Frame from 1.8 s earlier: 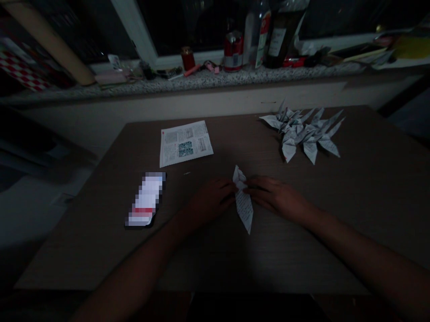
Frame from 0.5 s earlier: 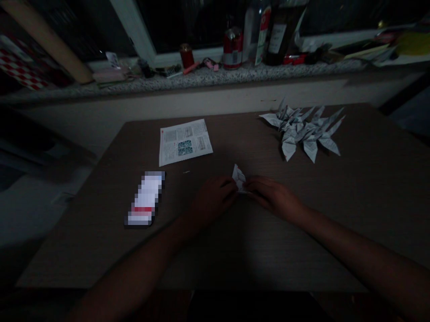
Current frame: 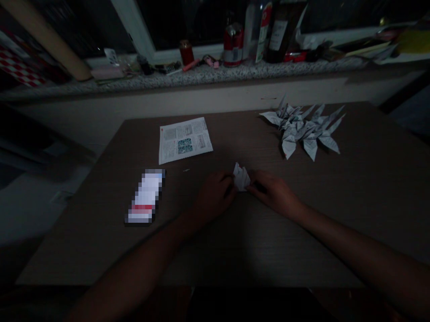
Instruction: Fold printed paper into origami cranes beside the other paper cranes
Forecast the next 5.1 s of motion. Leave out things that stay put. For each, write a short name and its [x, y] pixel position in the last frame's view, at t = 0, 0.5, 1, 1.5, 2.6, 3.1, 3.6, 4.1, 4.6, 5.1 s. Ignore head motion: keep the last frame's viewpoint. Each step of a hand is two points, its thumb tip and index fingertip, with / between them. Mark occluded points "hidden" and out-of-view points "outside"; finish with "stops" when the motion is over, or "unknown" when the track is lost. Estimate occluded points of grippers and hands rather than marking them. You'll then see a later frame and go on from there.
partly folded printed origami paper: [241, 178] [240, 177] [238, 180] [238, 184] [243, 183] [241, 183] [239, 186] [240, 186] [243, 184] [243, 183]
left hand: [235, 189]/[236, 185] [234, 188]/[234, 184] [232, 190]/[231, 180] [232, 192]/[234, 181] [235, 206]/[242, 191] [238, 207]/[245, 191] [232, 206]/[241, 192] [234, 205]/[239, 190] [234, 207]/[241, 193] [235, 203]/[241, 192]
right hand: [248, 188]/[249, 189] [247, 188]/[244, 184] [247, 197]/[237, 191] [252, 186]/[244, 185] [256, 193]/[246, 177] [246, 201]/[240, 177] [243, 209]/[236, 180] [243, 208]/[236, 179] [253, 198]/[248, 171] [254, 195]/[245, 182]

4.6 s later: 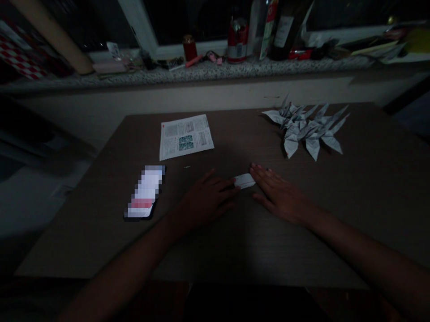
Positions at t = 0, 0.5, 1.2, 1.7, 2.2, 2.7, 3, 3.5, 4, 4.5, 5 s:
partly folded printed origami paper: [243, 182] [244, 181] [243, 184] [242, 185] [243, 187] [244, 191] [245, 190] [245, 190] [246, 191] [244, 190] [242, 189]
left hand: [234, 205]/[241, 191] [235, 200]/[242, 190] [235, 194]/[238, 189] [235, 188]/[236, 187] [234, 187]/[238, 183] [241, 191]/[240, 190] [239, 190]/[238, 190] [239, 190]/[237, 191] [238, 191]/[237, 190] [235, 190]/[238, 190] [232, 189]/[237, 189]
right hand: [254, 196]/[249, 169] [254, 193]/[245, 180] [252, 193]/[244, 185] [252, 188]/[248, 186] [251, 184]/[246, 182] [247, 189]/[247, 189] [252, 190]/[249, 189] [256, 188]/[255, 190] [258, 188]/[258, 191] [258, 188]/[260, 191] [252, 199]/[246, 190]

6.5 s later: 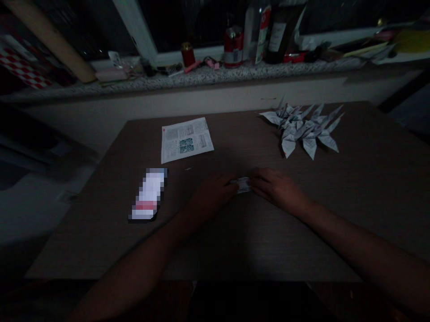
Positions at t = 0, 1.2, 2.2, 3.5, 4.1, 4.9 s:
left hand: [234, 191]/[237, 187] [242, 207]/[246, 191] [237, 189]/[240, 182] [236, 188]/[237, 179] [234, 188]/[237, 186] [234, 192]/[238, 189]
right hand: [253, 188]/[250, 184] [250, 193]/[240, 172] [245, 186]/[243, 182] [245, 188]/[244, 180] [247, 189]/[242, 186] [251, 193]/[240, 189]

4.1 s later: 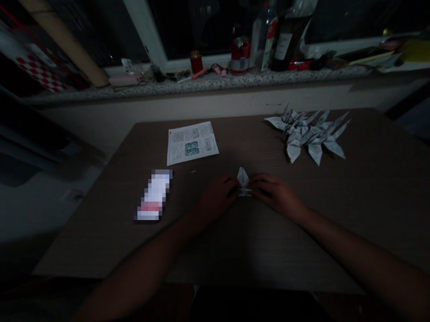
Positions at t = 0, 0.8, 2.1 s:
partly folded printed origami paper: [243, 182] [245, 189] [245, 191]
left hand: [239, 192]/[241, 190] [239, 196]/[242, 192] [237, 203]/[243, 195]
right hand: [251, 193]/[247, 190] [256, 197]/[244, 193] [257, 201]/[242, 194]

